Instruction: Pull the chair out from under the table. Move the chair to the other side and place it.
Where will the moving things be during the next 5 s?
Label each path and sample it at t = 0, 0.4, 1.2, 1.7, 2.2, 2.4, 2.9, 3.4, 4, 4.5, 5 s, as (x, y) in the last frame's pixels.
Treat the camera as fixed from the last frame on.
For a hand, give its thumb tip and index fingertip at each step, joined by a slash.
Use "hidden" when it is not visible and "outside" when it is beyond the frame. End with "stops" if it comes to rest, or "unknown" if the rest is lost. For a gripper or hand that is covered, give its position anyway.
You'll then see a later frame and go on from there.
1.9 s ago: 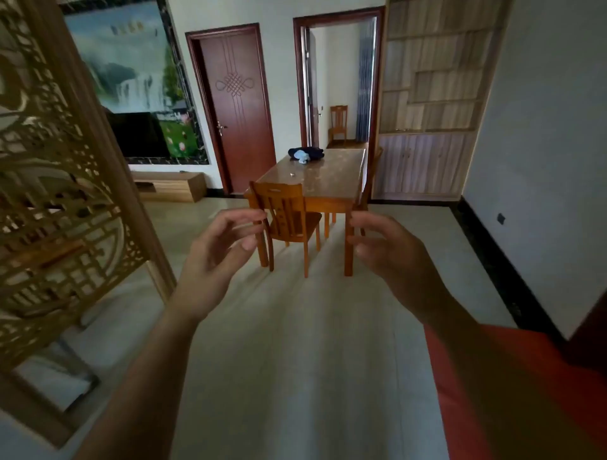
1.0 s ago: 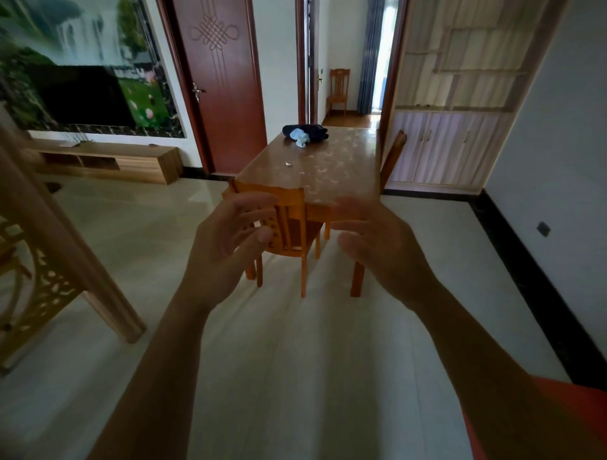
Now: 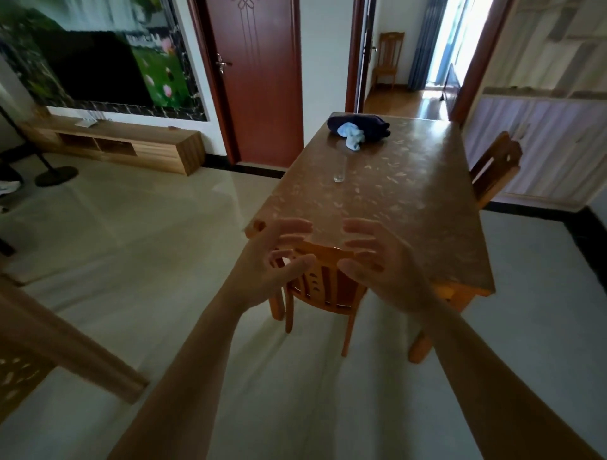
wooden dining chair: (322, 283) (322, 283) (322, 290) (319, 297) (315, 316) (311, 332) (289, 389) (271, 458) outside (265, 446) (265, 446)
left hand: (314, 253)/(307, 226) (308, 240)/(308, 215) (293, 247)/(300, 246) (293, 244)/(300, 244) (278, 288)/(285, 285) (268, 319)/(276, 316) (206, 429)/(222, 421) outside outside outside unknown
right hand: (335, 259)/(343, 224) (323, 243)/(332, 216) (322, 256)/(326, 254) (322, 254)/(329, 252) (311, 302)/(318, 296) (307, 336)/(315, 328) outside/(264, 455) outside outside unknown

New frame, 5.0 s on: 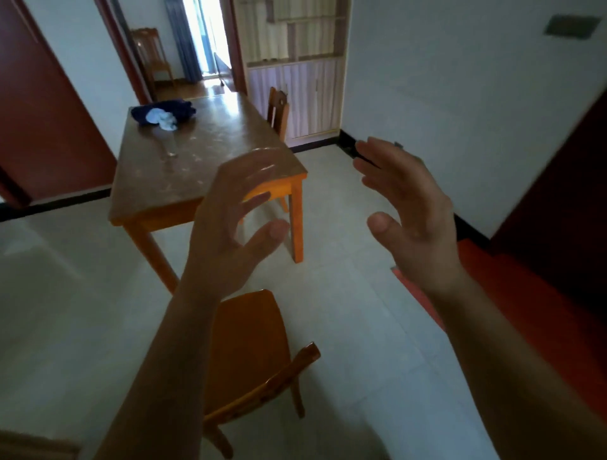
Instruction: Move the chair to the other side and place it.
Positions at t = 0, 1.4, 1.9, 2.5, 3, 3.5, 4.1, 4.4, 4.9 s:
left hand: (290, 204)/(286, 160) (381, 57)/(367, 54) (363, 36)/(353, 33) (311, 49)/(310, 42) (289, 55)/(281, 54) (283, 99)/(271, 102) (277, 105)/(274, 107) (275, 101)/(274, 105) (286, 99)/(282, 100)
right hand: (366, 199)/(371, 148) (405, 56)/(401, 53) (376, 37)/(372, 32) (327, 39)/(320, 39) (294, 52)/(285, 50) (278, 87)/(263, 91) (275, 102)/(271, 106) (272, 100)/(269, 103) (285, 94)/(280, 97)

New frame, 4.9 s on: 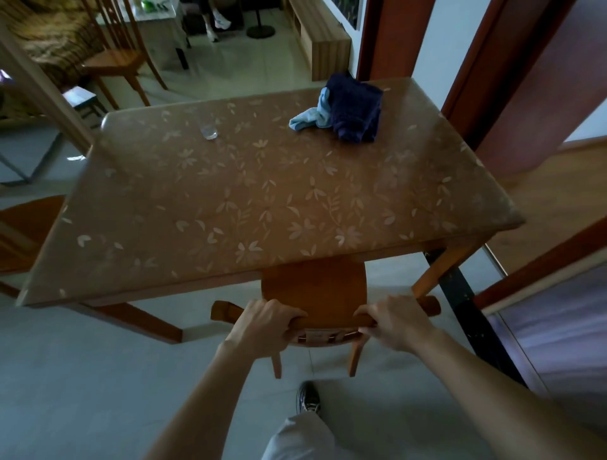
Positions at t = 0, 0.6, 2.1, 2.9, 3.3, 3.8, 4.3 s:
wooden dining chair: (316, 308) (305, 432) (300, 382) outside outside outside outside
left hand: (303, 320)/(310, 308) outside (205, 346)/(205, 362) outside outside unknown
right hand: (354, 325)/(350, 309) outside (409, 344)/(411, 349) (256, 447)/outside outside outside outside

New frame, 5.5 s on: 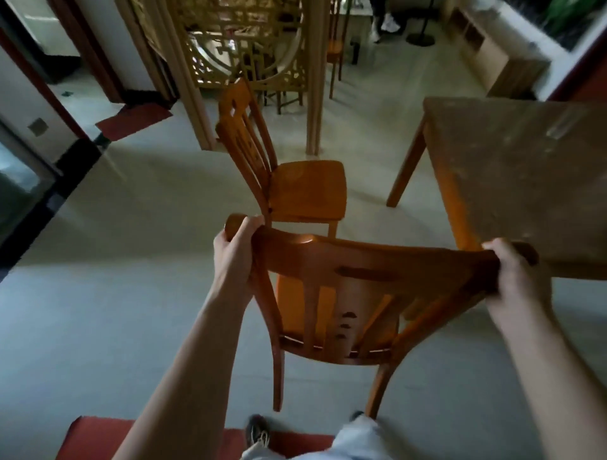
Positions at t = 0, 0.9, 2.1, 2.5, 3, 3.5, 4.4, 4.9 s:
wooden dining chair: (340, 308) (312, 226) (267, 173) (262, 170) (230, 175) (226, 190) (230, 180) (232, 179)
left hand: (263, 219)/(262, 230) (306, 148)/(305, 158) (293, 132)/(291, 127) (280, 131)/(280, 129) (247, 138)/(244, 135) (223, 125)/(232, 135) (208, 179)/(203, 184) (206, 179)/(203, 185)
right hand: (485, 241)/(489, 243) (437, 272)/(436, 268) (300, 238)/(293, 229) (283, 235)/(275, 230) (226, 234)/(221, 231) (196, 242)/(192, 231) (198, 190)/(208, 191) (193, 195)/(200, 192)

